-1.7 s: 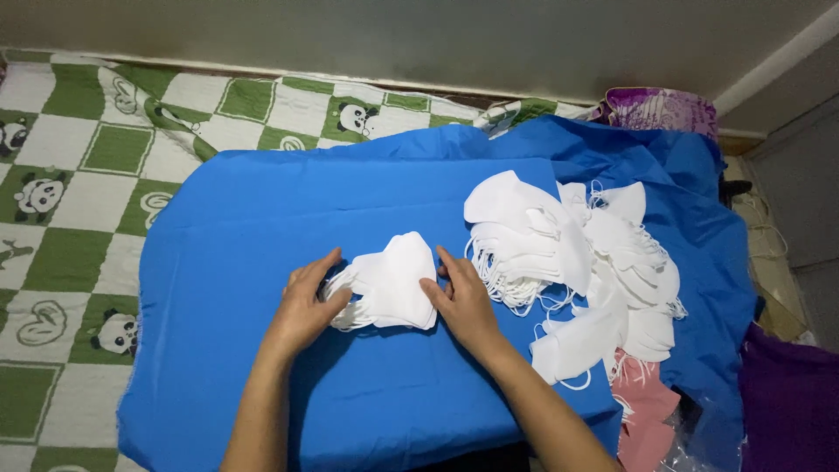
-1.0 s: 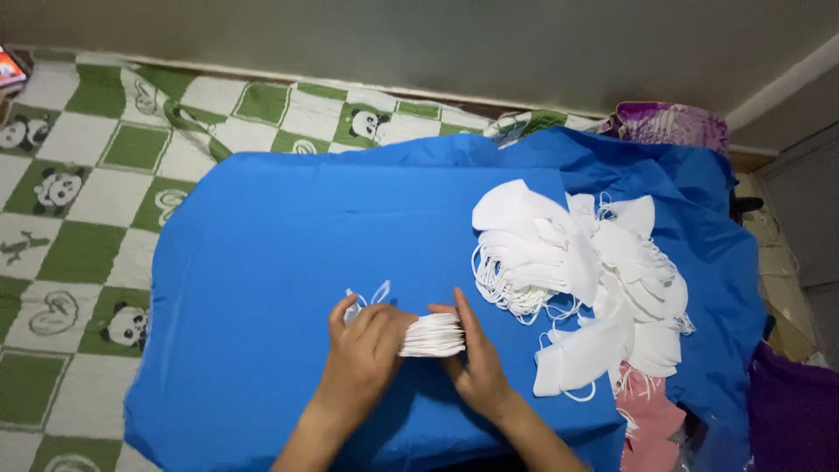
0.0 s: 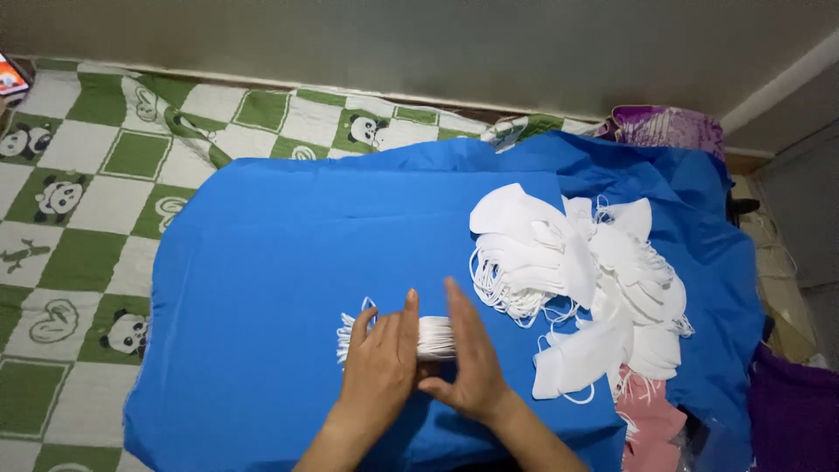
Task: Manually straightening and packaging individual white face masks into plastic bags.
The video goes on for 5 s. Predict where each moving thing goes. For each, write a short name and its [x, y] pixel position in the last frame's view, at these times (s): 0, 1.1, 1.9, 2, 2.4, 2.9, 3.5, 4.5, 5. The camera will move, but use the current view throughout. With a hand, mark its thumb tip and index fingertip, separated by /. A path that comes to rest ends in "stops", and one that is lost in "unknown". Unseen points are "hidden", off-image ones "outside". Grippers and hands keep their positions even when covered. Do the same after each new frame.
stack of white face masks: [419, 337] [430, 348] [421, 345] [419, 344] [415, 350] [423, 371] [422, 366] [410, 332] [400, 332]
left hand: [426, 354]/[411, 291] [431, 376]/[394, 301] [399, 360]/[391, 338] [399, 358]/[395, 337] [393, 367]/[388, 342] [395, 384]/[396, 358] [407, 363]/[398, 350] [370, 344]/[357, 304] [341, 344]/[348, 302]
right hand: [419, 384]/[446, 295] [457, 344]/[448, 325] [450, 357]/[444, 335] [447, 357]/[443, 332] [441, 371]/[471, 316] [444, 382]/[450, 350] [450, 375]/[458, 351] [673, 409]/[680, 386] unknown

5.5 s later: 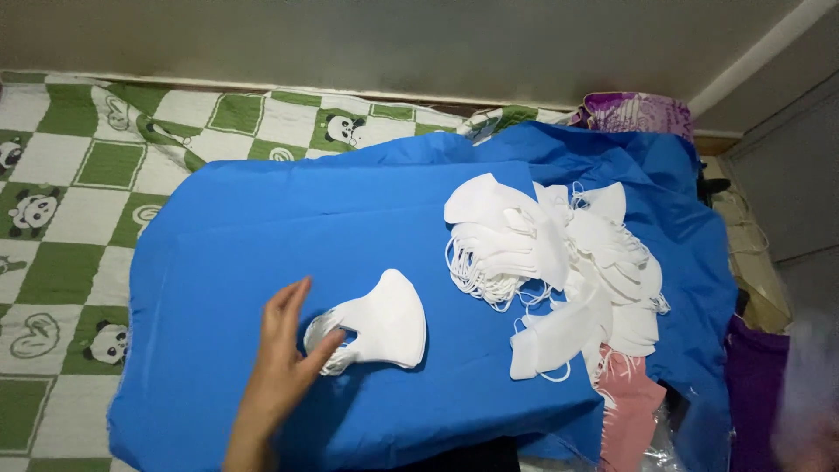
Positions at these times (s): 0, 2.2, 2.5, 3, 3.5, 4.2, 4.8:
left hand: [344, 337]/[315, 287] [344, 235]/[304, 199] [359, 297]/[364, 274] [352, 282]/[350, 279] [348, 276]/[331, 285] [341, 281]/[361, 276] [365, 280]/[374, 277]

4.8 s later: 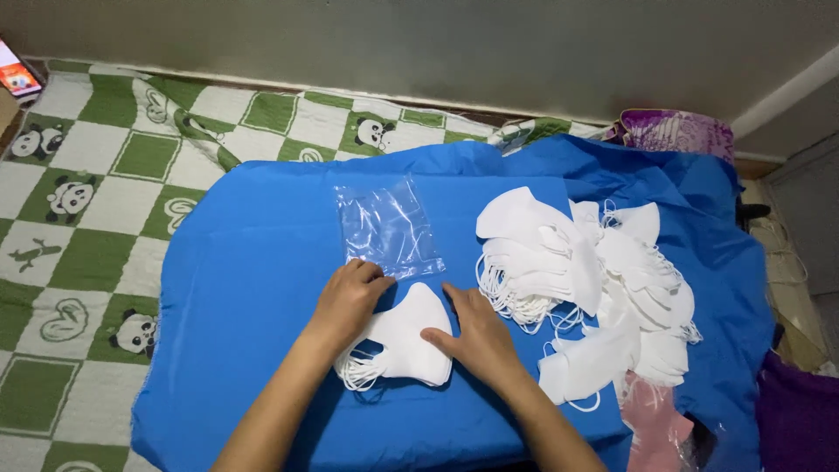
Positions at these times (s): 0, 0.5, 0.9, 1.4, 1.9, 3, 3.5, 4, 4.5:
stack of white face masks: [408, 338] [408, 338] [408, 338] [408, 338] [411, 345] [410, 347] [417, 396] [412, 351] [411, 335]
clear plastic bag: [387, 231] [383, 238] [385, 241] [390, 235] [390, 235] [393, 254] [393, 266] [392, 261] [395, 258]
left hand: [384, 286]/[393, 283] [379, 287]/[399, 281] [321, 298]/[346, 295] [381, 305]/[379, 286] [418, 347]/[403, 307] [394, 299]/[403, 285] [390, 291]/[399, 282] [396, 293]/[401, 282] [391, 301]/[405, 288]
right hand: [423, 333]/[446, 289] [447, 297]/[423, 276] [456, 296]/[423, 273] [456, 307]/[442, 280] [434, 339]/[447, 304] [431, 328]/[429, 307] [452, 367]/[441, 348] [427, 327]/[434, 303] [424, 364]/[430, 305]

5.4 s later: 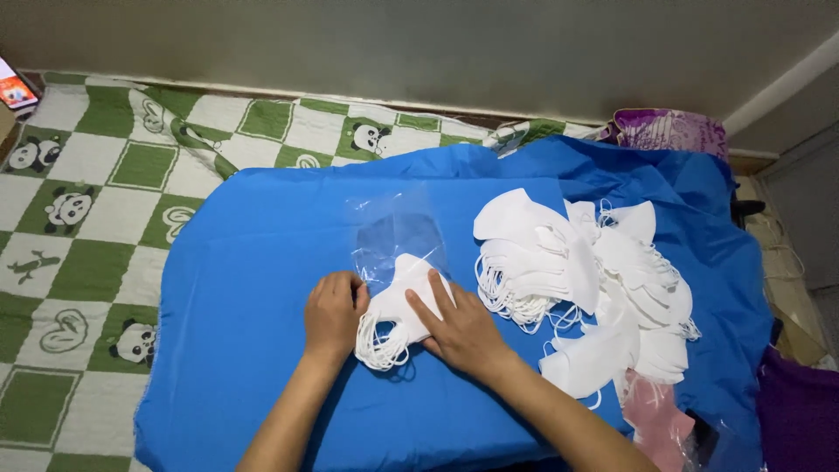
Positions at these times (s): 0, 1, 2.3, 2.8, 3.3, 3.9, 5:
stack of white face masks: [405, 305] [408, 292] [409, 262] [397, 257] [389, 246] [413, 330] [415, 286]
clear plastic bag: [397, 246] [396, 247] [386, 239] [372, 238] [363, 232] [399, 297] [412, 284]
left hand: [361, 288]/[357, 290] [361, 284]/[364, 274] [365, 293]/[371, 268] [368, 294]/[378, 276] [362, 289]/[376, 267] [362, 364]/[376, 333] [409, 335]/[403, 272]
right hand: [418, 331]/[405, 292] [413, 333]/[406, 286] [399, 291]/[381, 250] [385, 288]/[375, 246] [389, 273]/[387, 242] [452, 373]/[454, 334] [463, 373]/[451, 337]

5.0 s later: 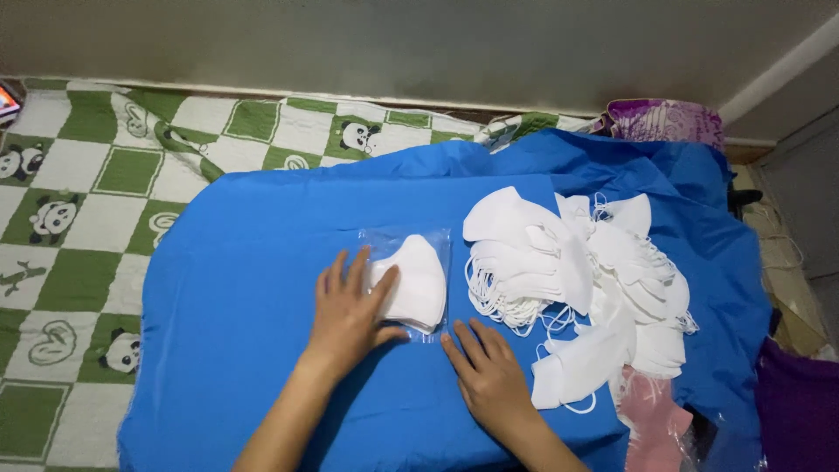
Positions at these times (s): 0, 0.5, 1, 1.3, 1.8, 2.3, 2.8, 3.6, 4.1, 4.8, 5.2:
stack of white face masks: [408, 283] [411, 281] [417, 271] [418, 272] [397, 269] [381, 268] [383, 268] [385, 263] [391, 270] stops
clear plastic bag: [405, 281] [410, 277] [414, 269] [414, 269] [393, 269] [379, 272] [379, 277] [381, 274] [387, 279] stops
left hand: [403, 333]/[395, 269] [371, 341]/[353, 305] [371, 327]/[366, 323] [369, 328]/[363, 330] [369, 334]/[368, 337] [357, 341]/[358, 341] [369, 304]/[340, 262] [348, 288]/[341, 290] [352, 311]/[349, 313] [418, 311]/[426, 275] [423, 306]/[427, 272]
right hand: [458, 370]/[445, 334] [411, 366]/[391, 332] [383, 328]/[373, 311] [385, 326]/[367, 308] [379, 329]/[370, 312] [362, 338]/[351, 307] [394, 306]/[396, 273] [402, 302]/[400, 283] [413, 311]/[410, 288] [444, 324]/[441, 310] [451, 324]/[449, 308]

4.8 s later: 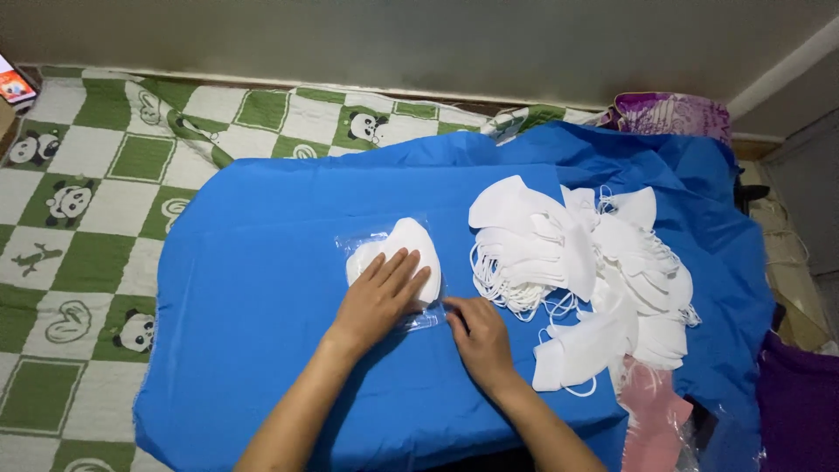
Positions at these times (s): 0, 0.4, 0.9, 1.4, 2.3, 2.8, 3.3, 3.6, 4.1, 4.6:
left hand: [421, 302]/[429, 267] [426, 297]/[431, 264] [405, 305]/[423, 274] [400, 305]/[422, 272] [403, 306]/[420, 273] [403, 307]/[422, 275] [411, 310]/[416, 274] [399, 332]/[414, 312] [401, 328]/[398, 324] [386, 349]/[397, 324]
right hand: [447, 315]/[444, 301] [453, 315]/[452, 300] [461, 316]/[460, 305] [467, 310]/[465, 302] [459, 316]/[461, 319] [448, 327]/[450, 305] [450, 338]/[445, 332] [441, 344]/[443, 338] stops

